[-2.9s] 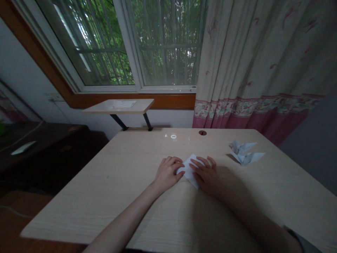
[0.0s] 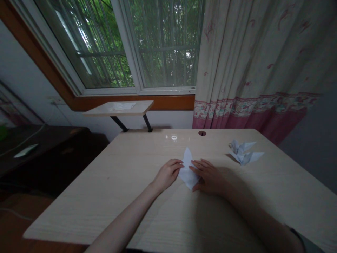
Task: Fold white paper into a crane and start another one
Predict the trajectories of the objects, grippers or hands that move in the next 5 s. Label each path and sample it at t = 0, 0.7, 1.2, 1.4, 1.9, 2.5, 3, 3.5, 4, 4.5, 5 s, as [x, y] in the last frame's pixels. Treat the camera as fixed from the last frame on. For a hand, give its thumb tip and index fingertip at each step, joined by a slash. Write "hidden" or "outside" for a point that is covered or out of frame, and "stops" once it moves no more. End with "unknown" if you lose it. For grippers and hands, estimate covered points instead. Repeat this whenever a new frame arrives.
partly folded white origami paper: [189, 171] [188, 170] [189, 169] [190, 169] [191, 168] stops
left hand: [179, 169]/[186, 167] [182, 178]/[189, 161] [193, 187]/[187, 156] [193, 186]/[187, 159] [193, 185]/[190, 172] [192, 187]/[189, 161] [192, 186]/[189, 160] [192, 185]/[188, 156] [192, 185]/[185, 152] [191, 185]/[186, 149] [191, 185]/[188, 153]
right hand: [193, 191]/[190, 168] [194, 179]/[190, 167] [196, 174]/[191, 164] [198, 168]/[194, 158] [201, 163]/[198, 159] [201, 162]/[199, 161] [201, 163]/[198, 158] [201, 163]/[196, 159] [201, 163]/[197, 159] [200, 163]/[195, 159] [198, 157]/[194, 149]

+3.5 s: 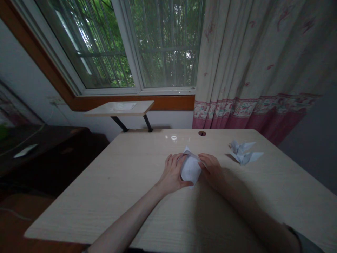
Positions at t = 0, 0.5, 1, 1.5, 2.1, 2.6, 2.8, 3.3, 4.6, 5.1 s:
left hand: [192, 185]/[189, 156] [192, 185]/[186, 152] [191, 185]/[187, 150] [191, 185]/[188, 153] [192, 185]/[185, 155] [192, 186]/[185, 154] [192, 185]/[185, 153] [192, 186]/[184, 151] [192, 184]/[189, 152] [192, 185]/[190, 157]
right hand: [201, 163]/[196, 159] [201, 163]/[197, 159] [200, 163]/[195, 159] [198, 157]/[194, 149] [190, 146]/[186, 146] [191, 147]/[189, 148] [193, 150]/[189, 147] [202, 159]/[199, 152] [191, 163]/[192, 152] [194, 160]/[194, 152]

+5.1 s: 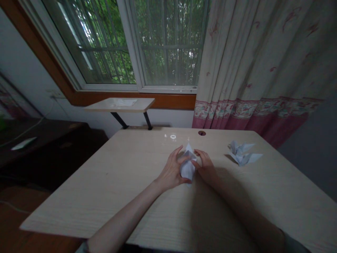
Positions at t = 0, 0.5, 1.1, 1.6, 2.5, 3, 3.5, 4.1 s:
left hand: [190, 184]/[189, 156] [190, 183]/[190, 157] [186, 168]/[181, 152] [180, 158]/[181, 152] [186, 163]/[185, 153] [184, 162]/[185, 158] [183, 160]/[185, 159] [179, 164]/[187, 161]
right hand: [193, 159]/[193, 151] [196, 160]/[192, 161] [192, 163]/[191, 157] [194, 163]/[192, 158] [190, 167]/[187, 159] [191, 168]/[189, 160] [193, 164]/[193, 161] [198, 164]/[195, 161]

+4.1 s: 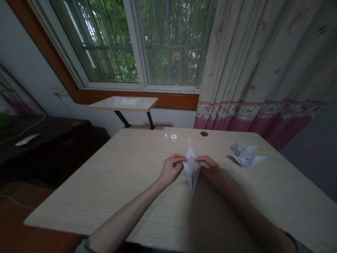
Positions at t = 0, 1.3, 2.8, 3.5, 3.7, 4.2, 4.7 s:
partly folded white origami paper: [192, 169] [191, 171] [191, 172] [190, 176] [190, 176] stops
left hand: [181, 164]/[189, 162] [187, 173]/[189, 163] [194, 194]/[191, 161] [191, 191]/[192, 168] [191, 192]/[192, 170] [187, 180]/[189, 172] [186, 171]/[185, 170]
right hand: [201, 165]/[197, 162] [197, 175]/[192, 163] [198, 170]/[191, 163] [195, 186]/[190, 169] [196, 194]/[190, 170] [197, 189]/[191, 173] [199, 176]/[193, 174]

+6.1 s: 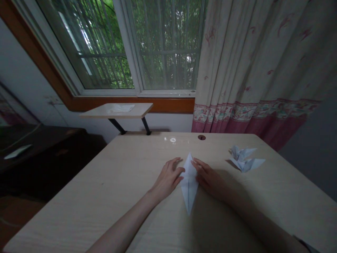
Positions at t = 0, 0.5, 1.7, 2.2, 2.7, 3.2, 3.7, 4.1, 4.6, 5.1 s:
partly folded white origami paper: [189, 182] [189, 184] [189, 181] [187, 177] [187, 177] [187, 176] stops
left hand: [182, 177]/[185, 172] [185, 182]/[183, 178] [187, 187]/[185, 181] [182, 178]/[185, 176] [180, 177]/[185, 177] [189, 187]/[186, 182] [187, 181]/[187, 182] stops
right hand: [200, 176]/[192, 164] [199, 177]/[190, 168] [198, 178]/[190, 171] [198, 180]/[191, 172] [199, 183]/[190, 178] [198, 183]/[191, 180] [199, 181]/[191, 179] [198, 179]/[194, 180] stops

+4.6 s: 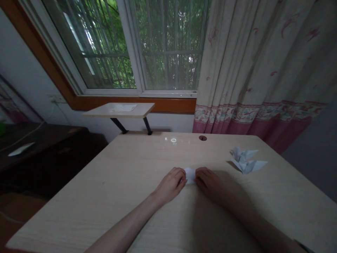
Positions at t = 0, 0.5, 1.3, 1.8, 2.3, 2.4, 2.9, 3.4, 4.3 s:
right hand: [198, 178]/[196, 180] [197, 179]/[195, 181] [200, 176]/[196, 179] [204, 179]/[195, 180] [204, 179]/[192, 174] [203, 180]/[191, 174] [198, 182]/[190, 178] [202, 181]/[193, 180] [204, 181]/[193, 175]

